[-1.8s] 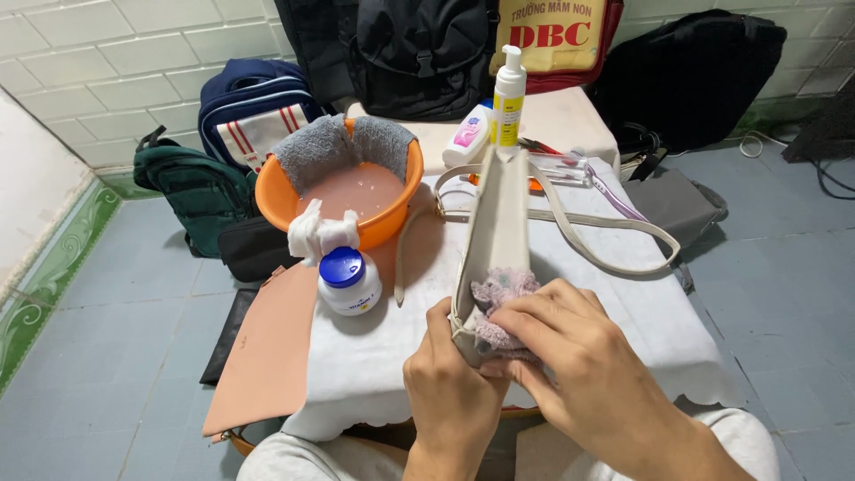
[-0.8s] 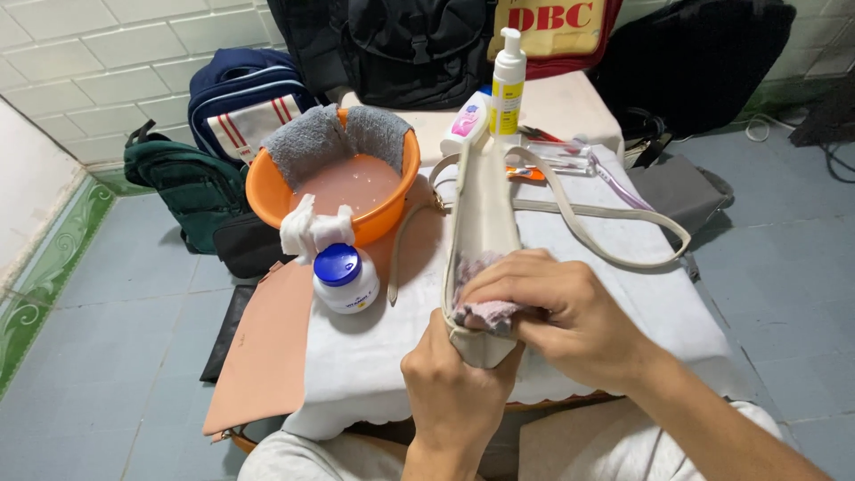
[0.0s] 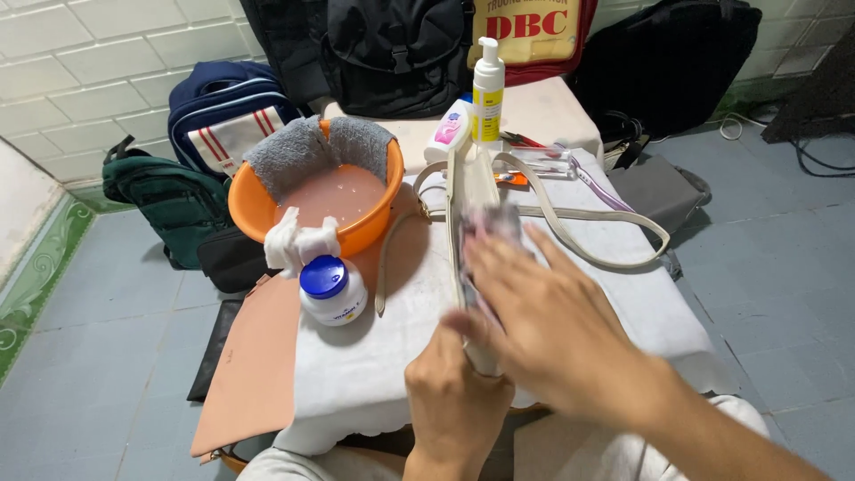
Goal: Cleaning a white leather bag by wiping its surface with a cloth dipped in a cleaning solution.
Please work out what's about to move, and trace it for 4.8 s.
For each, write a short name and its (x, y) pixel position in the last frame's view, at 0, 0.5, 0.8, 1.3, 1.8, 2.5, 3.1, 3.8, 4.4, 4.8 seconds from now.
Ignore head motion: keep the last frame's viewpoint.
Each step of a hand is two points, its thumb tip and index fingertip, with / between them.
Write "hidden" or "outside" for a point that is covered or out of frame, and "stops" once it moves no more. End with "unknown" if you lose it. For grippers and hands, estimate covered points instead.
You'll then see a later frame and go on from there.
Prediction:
white leather handbag: (476, 234) (456, 217) (470, 243) (480, 216) (513, 317) (493, 223) (481, 252) (467, 202) (439, 193) (476, 249)
pink and grey cleaning cloth: (489, 240) (453, 265) (484, 312) (497, 258) (449, 196) (488, 286) (445, 155) (469, 232) (450, 226) (467, 175)
left hand: (489, 350)/(478, 333) (504, 359)/(497, 347) (500, 348)/(486, 337) (523, 350)/(514, 356) (516, 364)/(496, 324) (499, 317)/(483, 286) (501, 311)/(483, 293) (498, 330)/(486, 317) (498, 315)/(489, 317) (505, 328)/(492, 298)
right hand: (454, 312)/(464, 255) (422, 343)/(444, 265) (474, 353)/(470, 323) (440, 328)/(477, 259) (404, 244)/(430, 188) (463, 328)/(474, 267) (386, 193)/(433, 138) (444, 271)/(453, 228) (436, 274)/(430, 219) (424, 199)/(443, 165)

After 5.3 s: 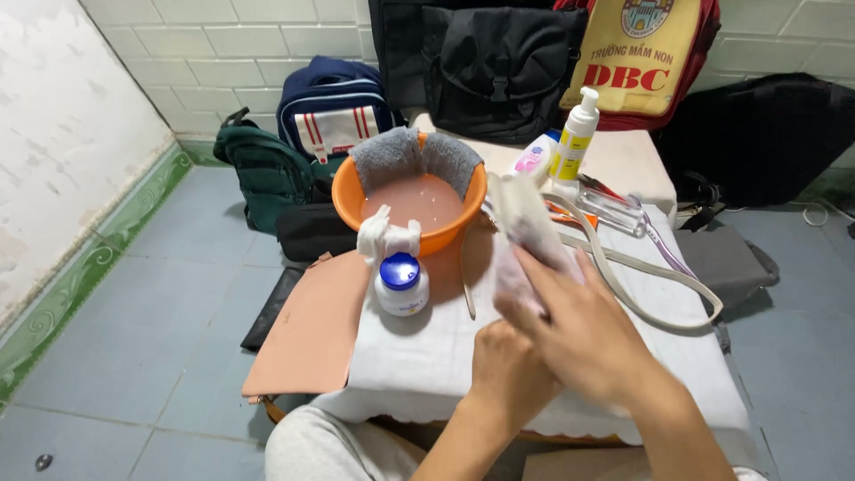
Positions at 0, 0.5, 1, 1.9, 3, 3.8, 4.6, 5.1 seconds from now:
white leather handbag: (526, 234) (550, 291) (549, 254) (540, 253) (537, 293) (557, 268) (549, 319) (540, 322)
pink and grey cleaning cloth: (526, 274) (553, 196) (562, 294) (554, 305) (541, 208) (596, 253) (670, 312) (580, 295)
left hand: (557, 350)/(551, 341) (556, 365)/(548, 342) (563, 348)/(547, 359) (557, 338)/(536, 334) (544, 356)/(534, 338) (583, 350)/(576, 337) (589, 426)/(567, 377) (559, 420)/(536, 373)
right hand: (500, 299)/(511, 254) (513, 211)/(522, 199) (552, 336)/(551, 296) (514, 327)/(541, 313) (504, 237)/(517, 219) (579, 308)/(583, 259) (677, 337)/(664, 291) (546, 339)/(570, 297)

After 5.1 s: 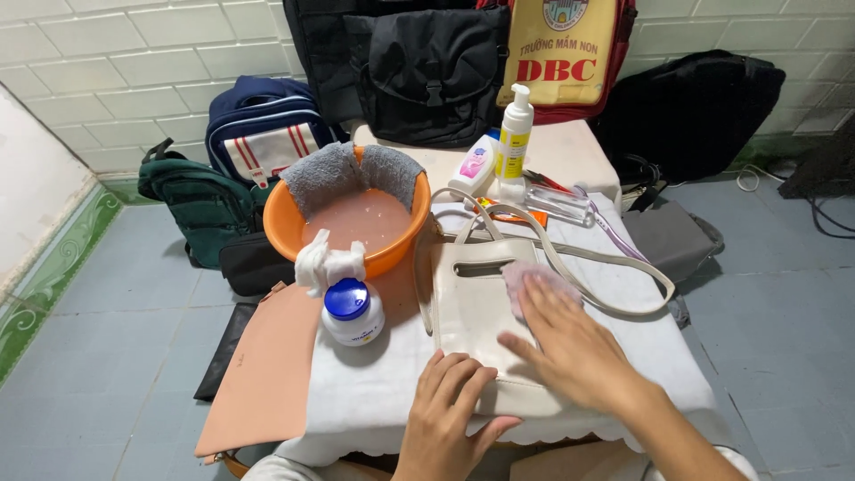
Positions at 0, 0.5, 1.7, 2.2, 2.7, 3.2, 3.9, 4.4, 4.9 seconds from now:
white leather handbag: (494, 321) (488, 318) (486, 320) (491, 320) (491, 307) (496, 300) (495, 305) (500, 301) (508, 326)
pink and grey cleaning cloth: (532, 286) (527, 290) (523, 304) (540, 324) (478, 326) (453, 312) (506, 338) (495, 330) (455, 283)
left hand: (523, 419)/(495, 374) (517, 414)/(487, 372) (496, 409)/(470, 365) (499, 414)/(471, 366) (488, 416)/(466, 380) (489, 411)/(470, 387) (488, 412)/(466, 378) (491, 410)/(470, 377) (493, 414)/(473, 383)
right hand: (503, 337)/(524, 288) (504, 331)/(512, 293) (511, 354)/(504, 321) (532, 353)/(515, 322) (465, 357)/(437, 334) (441, 353)/(417, 321) (490, 387)/(479, 365) (489, 376)/(464, 351) (437, 321)/(445, 269)

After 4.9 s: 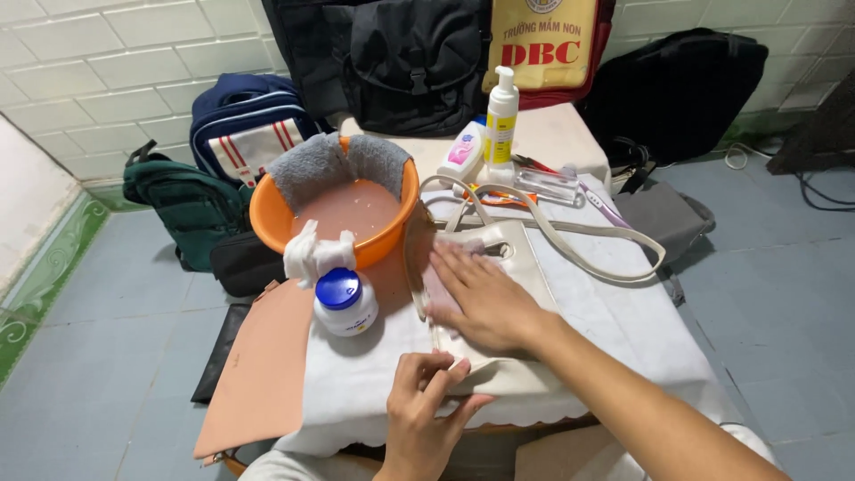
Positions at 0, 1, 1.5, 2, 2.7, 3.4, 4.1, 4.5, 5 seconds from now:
pink and grey cleaning cloth: (446, 267) (554, 193) (500, 247) (465, 329) (479, 331) (522, 357) (454, 236) (472, 222) (480, 205)
left hand: (490, 396)/(469, 366) (493, 394)/(472, 360) (493, 392)/(469, 361) (499, 394)/(412, 329) (493, 398)/(447, 341) (476, 387)/(451, 365) (482, 381)/(457, 380) (476, 364)/(460, 355) (506, 358)/(505, 330)
right hand: (430, 307)/(436, 255) (590, 184)/(587, 165) (494, 294)/(473, 279) (482, 382)/(440, 360) (487, 356)/(482, 343) (567, 404)/(538, 389) (436, 294)/(436, 250) (482, 233)/(476, 226) (519, 248)/(494, 238)

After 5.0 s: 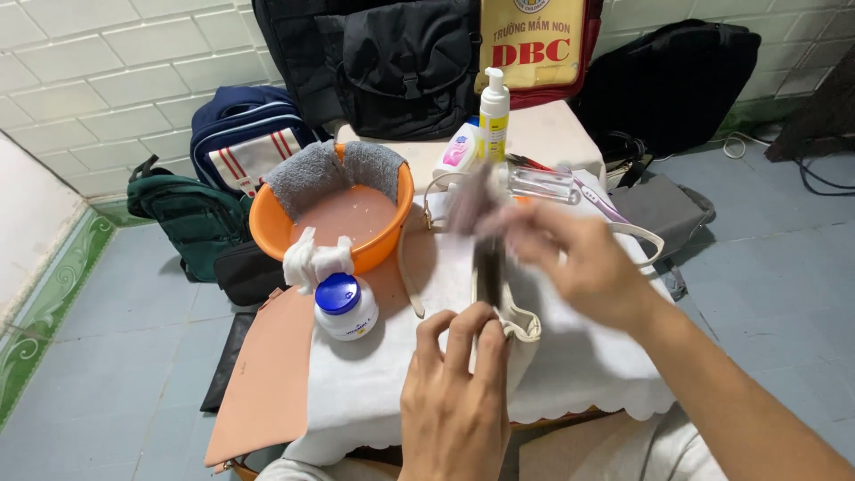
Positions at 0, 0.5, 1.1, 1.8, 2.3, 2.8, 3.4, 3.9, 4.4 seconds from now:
white leather handbag: (501, 297) (492, 274) (491, 283) (510, 317) (479, 260) (490, 259) (495, 284) (517, 316) (516, 336)
pink and grey cleaning cloth: (473, 203) (517, 242) (506, 211) (470, 188) (496, 291) (508, 281) (592, 289) (546, 324) (520, 255)
left hand: (502, 351)/(500, 323) (507, 384)/(520, 356) (521, 366)/(452, 312) (523, 368)/(476, 307) (520, 351)/(463, 304) (504, 363)/(422, 302) (520, 351)/(523, 302) (553, 399)/(544, 383) (540, 440)/(444, 355)
right hand: (513, 244)/(487, 235) (492, 298)/(527, 304) (494, 267)/(485, 275) (439, 255)/(461, 239) (487, 368)/(479, 342) (496, 359)/(486, 339) (636, 209)/(594, 227) (553, 381)/(518, 355) (512, 294)/(512, 242)

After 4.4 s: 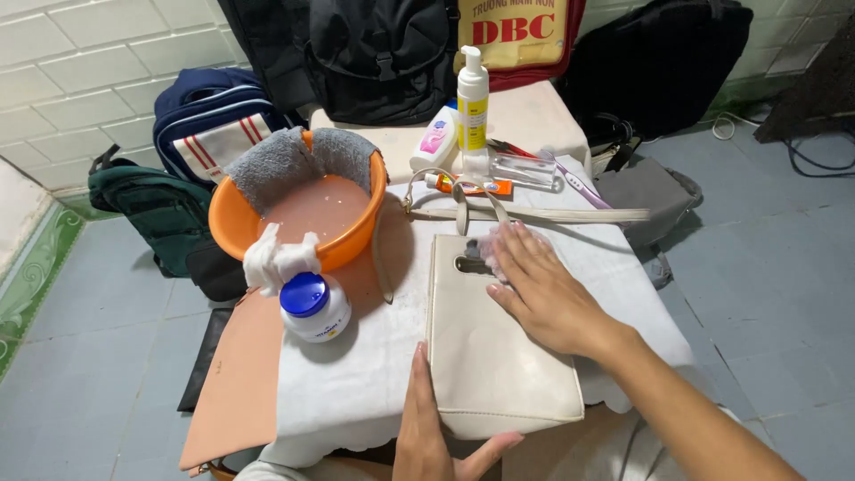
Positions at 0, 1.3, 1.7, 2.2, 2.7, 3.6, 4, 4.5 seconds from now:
white leather handbag: (497, 334) (482, 283) (476, 268) (468, 292) (470, 266) (467, 287) (479, 276) (475, 289)
pink and grey cleaning cloth: (502, 249) (482, 239) (463, 289) (436, 217) (457, 327) (434, 256) (482, 328) (491, 213)
left hand: (522, 440)/(422, 355) (488, 371)/(477, 328) (495, 375)/(410, 306) (480, 360)/(409, 305) (460, 375)/(401, 302) (487, 367)/(395, 309) (467, 381)/(397, 302) (490, 372)/(418, 312)
right hand: (494, 289)/(494, 234) (491, 250)/(502, 206) (490, 344)/(451, 316) (421, 262)/(420, 224) (475, 342)/(456, 305) (410, 299)/(410, 253) (463, 389)/(452, 327) (466, 240)/(488, 192)

